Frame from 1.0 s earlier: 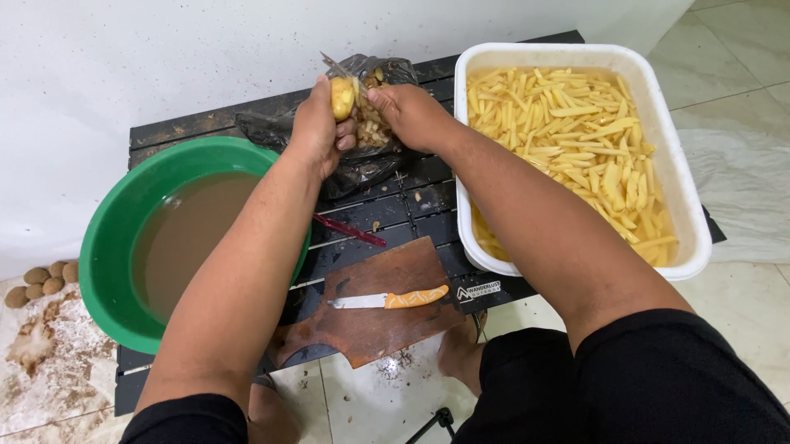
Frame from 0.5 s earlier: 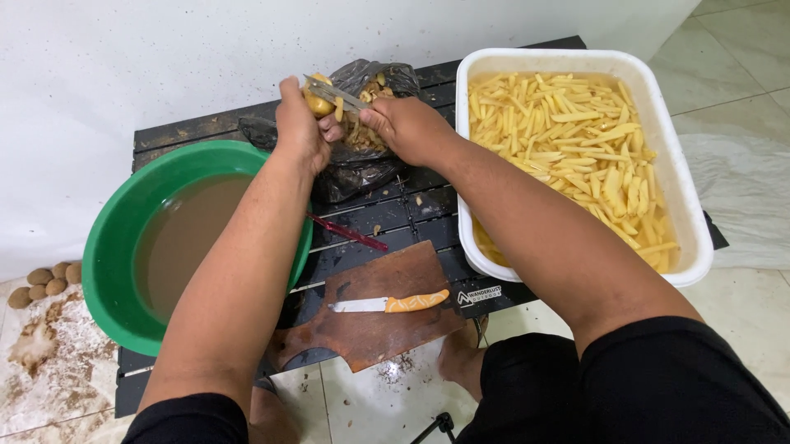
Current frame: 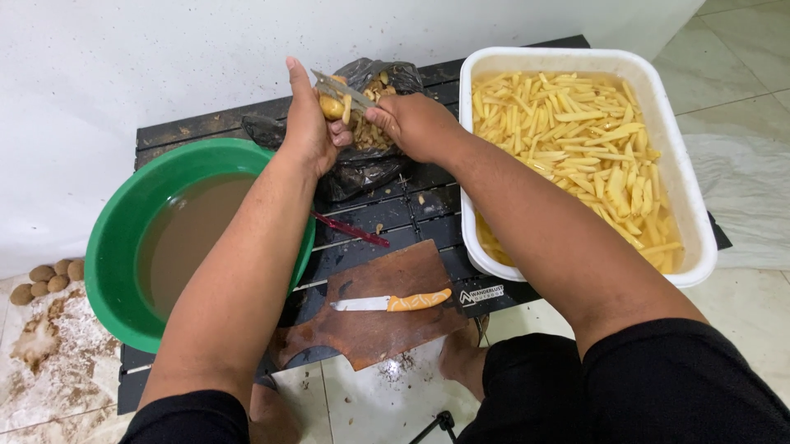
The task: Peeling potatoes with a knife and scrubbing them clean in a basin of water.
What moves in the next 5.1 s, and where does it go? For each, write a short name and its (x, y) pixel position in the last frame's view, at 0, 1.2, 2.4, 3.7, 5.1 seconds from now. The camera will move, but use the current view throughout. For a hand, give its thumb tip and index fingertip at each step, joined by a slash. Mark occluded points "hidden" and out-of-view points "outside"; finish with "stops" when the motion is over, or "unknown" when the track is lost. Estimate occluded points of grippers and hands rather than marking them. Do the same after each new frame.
small yellow potato: (332, 101) (331, 98) (314, 83) (345, 98) (333, 91)
dark-handled steel peeling knife: (358, 97) (359, 95) (352, 101) (362, 81) (398, 66)
left hand: (287, 58)/(345, 80) (283, 55)/(340, 84) (270, 63)/(322, 63) (324, 73)/(345, 98) (308, 67)/(342, 84)
right hand: (366, 110)/(390, 127) (364, 105)/(386, 127) (361, 115)/(386, 123) (371, 92)/(393, 118) (401, 60)/(390, 98)

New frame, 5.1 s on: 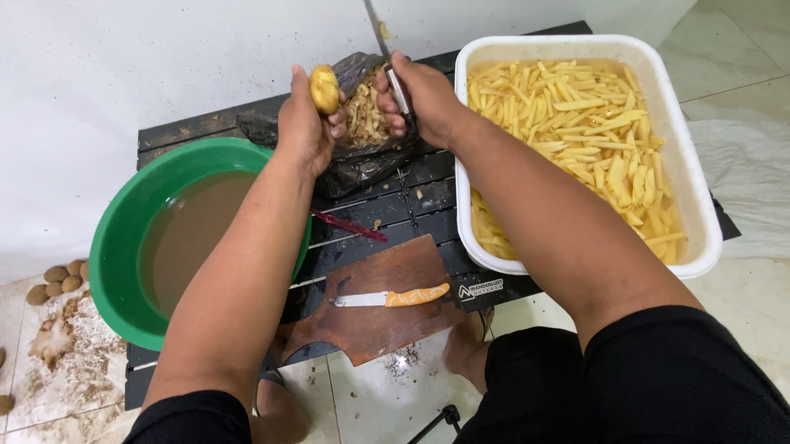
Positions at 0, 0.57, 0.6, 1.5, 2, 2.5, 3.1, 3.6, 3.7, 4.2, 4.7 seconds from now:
small yellow potato: (325, 89) (327, 86) (327, 86) (324, 91) (325, 93) (317, 87) (328, 98) (314, 95) (315, 96) (338, 100) (321, 95)
dark-handled steel peeling knife: (388, 62) (398, 60) (397, 60) (397, 59) (380, 66) (341, 96) (345, 83) (343, 93) (344, 94) (354, 83) (347, 87)
left hand: (297, 66)/(333, 81) (311, 63)/(336, 75) (310, 64)/(338, 73) (305, 73)/(339, 73) (307, 74)/(339, 73) (295, 77)/(334, 67) (308, 76)/(332, 96) (294, 80)/(312, 97) (292, 81)/(309, 96) (316, 85)/(348, 88) (300, 80)/(331, 96)
right hand: (390, 55)/(381, 94) (402, 58)/(392, 87) (402, 59)/(392, 87) (400, 53)/(394, 83) (390, 56)/(381, 96) (353, 106)/(370, 111) (358, 92)/(371, 113) (354, 104)/(378, 119) (354, 105)/(379, 119) (363, 89)/(378, 116) (357, 97)/(376, 122)

